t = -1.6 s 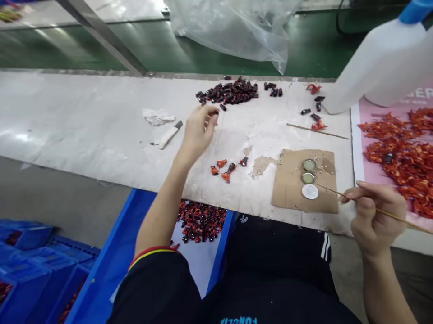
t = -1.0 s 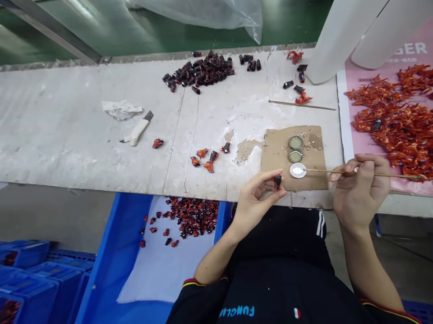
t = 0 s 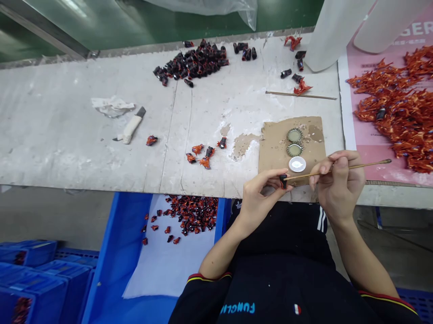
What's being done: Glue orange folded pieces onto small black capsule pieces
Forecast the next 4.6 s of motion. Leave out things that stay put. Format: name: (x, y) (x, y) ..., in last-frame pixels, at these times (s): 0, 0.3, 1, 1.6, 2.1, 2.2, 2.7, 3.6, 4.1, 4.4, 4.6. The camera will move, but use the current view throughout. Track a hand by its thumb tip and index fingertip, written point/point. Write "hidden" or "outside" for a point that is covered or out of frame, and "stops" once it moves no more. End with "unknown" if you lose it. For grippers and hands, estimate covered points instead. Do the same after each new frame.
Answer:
thin wooden glue stick: (338, 170) (338, 171) (337, 175) (352, 176) (407, 111) (405, 107) (389, 136) (375, 153) (373, 204) (347, 203) (365, 215)
small black capsule piece: (283, 180) (282, 180) (282, 179) (281, 179) (280, 178) (279, 178) (296, 181) (287, 181) hidden hidden hidden
orange folded piece: hidden hidden hidden hidden hidden hidden (360, 127) (360, 143) (347, 166) (323, 180) (328, 181)
left hand: (294, 189)/(289, 172) (294, 187)/(288, 171) (292, 186)/(288, 170) (291, 187)/(287, 170) (289, 186)/(285, 170) (288, 186)/(285, 170) (304, 189)/(304, 172) (293, 188)/(295, 172) unknown
right hand: (339, 159)/(329, 162) (338, 160)/(329, 163) (336, 164)/(328, 168) (368, 172)/(353, 164) (371, 115)/(368, 109) (368, 115)/(364, 113) (369, 127)/(355, 121) (361, 144)/(353, 147) (341, 185)/(343, 173) (320, 187)/(330, 183) (330, 195)/(335, 188)

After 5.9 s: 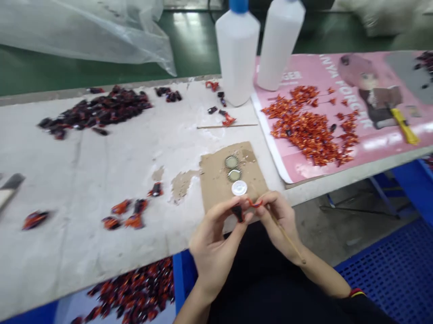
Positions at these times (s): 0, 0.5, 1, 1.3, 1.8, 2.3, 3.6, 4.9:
thin wooden glue stick: (283, 231) (290, 238) (282, 232) (282, 237) (281, 236) (280, 235) (265, 240) (294, 212)
small black capsule piece: (237, 212) (252, 208) (261, 214) (259, 215) (259, 219) (256, 220) (242, 218) (139, 184)
orange folded piece: (254, 203) (255, 217) (263, 216) (258, 219) (259, 223) (254, 224) (248, 221) (141, 187)
left hand: (250, 213)/(242, 198) (250, 211)/(252, 198) (258, 226)/(264, 211) (263, 228)/(258, 209) (262, 227)/(260, 218) (261, 229)/(258, 222) (246, 239)/(232, 220) (95, 117)/(95, 111)
right hand: (258, 206)/(257, 208) (251, 223)/(256, 228) (254, 218)/(257, 224) (252, 221)/(256, 227) (251, 222)/(257, 229) (251, 222)/(255, 226) (242, 233)/(239, 231) (264, 197)/(264, 182)

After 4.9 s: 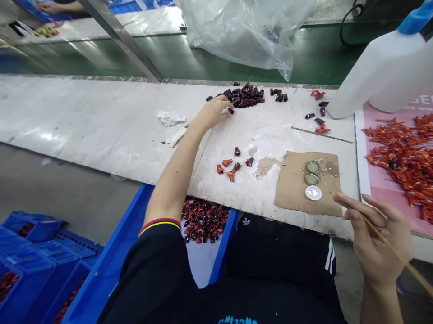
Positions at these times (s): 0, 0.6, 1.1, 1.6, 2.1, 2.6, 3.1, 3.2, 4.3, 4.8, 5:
thin wooden glue stick: (386, 241) (369, 209) (378, 201) (377, 204) (373, 199) (360, 202) (356, 201) (353, 201) (353, 201) outside outside
small black capsule piece: (231, 111) (276, 188) (303, 198) (297, 197) (304, 195) (307, 198) (305, 197) (305, 197) (303, 196) (308, 195) (315, 196)
left hand: (234, 101)/(234, 96) (274, 192)/(280, 185) (309, 211)/(308, 194) (299, 205)/(303, 194) (308, 212)/(305, 192) (315, 216)/(309, 198) (313, 216)/(308, 197) (313, 215)/(307, 196) (313, 211)/(307, 194) (309, 210)/(304, 195) (309, 209)/(305, 195)
right hand: (346, 210)/(354, 196) (344, 197)/(337, 184) (381, 190)/(368, 189) (363, 189)/(352, 187) (375, 186)/(363, 186) (361, 192)/(349, 190) (354, 193)/(343, 191) (351, 192)/(342, 192) (348, 192)/(337, 194) outside outside

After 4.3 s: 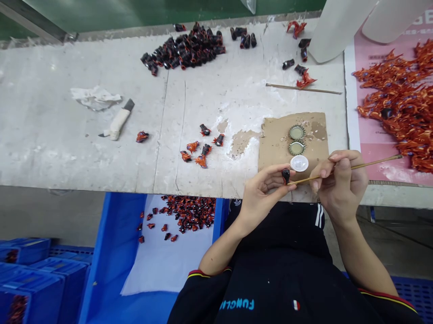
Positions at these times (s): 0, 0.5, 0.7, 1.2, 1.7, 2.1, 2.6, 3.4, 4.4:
thin wooden glue stick: (347, 169) outside outside outside outside (394, 214) (349, 212) (332, 208) (332, 209)
small black capsule piece: (286, 176) (283, 176) (286, 176) (286, 176) (292, 175) (303, 177) (314, 187) (303, 188) (301, 197)
orange folded piece: hidden hidden hidden hidden outside (352, 178) (319, 186) (305, 191) (307, 199)
left hand: (301, 187)/(292, 168) (295, 186)/(289, 170) (295, 185)/(290, 169) (297, 186)/(291, 169) (304, 185)/(298, 167) (310, 186)/(312, 168) (309, 193)/(326, 179) (314, 196)/(314, 181) (318, 211)/(313, 201)
right hand: (340, 160)/(327, 163) outside outside (428, 165)/(430, 164) outside (348, 184)/(347, 186) (311, 189)/(314, 195) (299, 191)/(305, 197) (302, 197)/(296, 190)

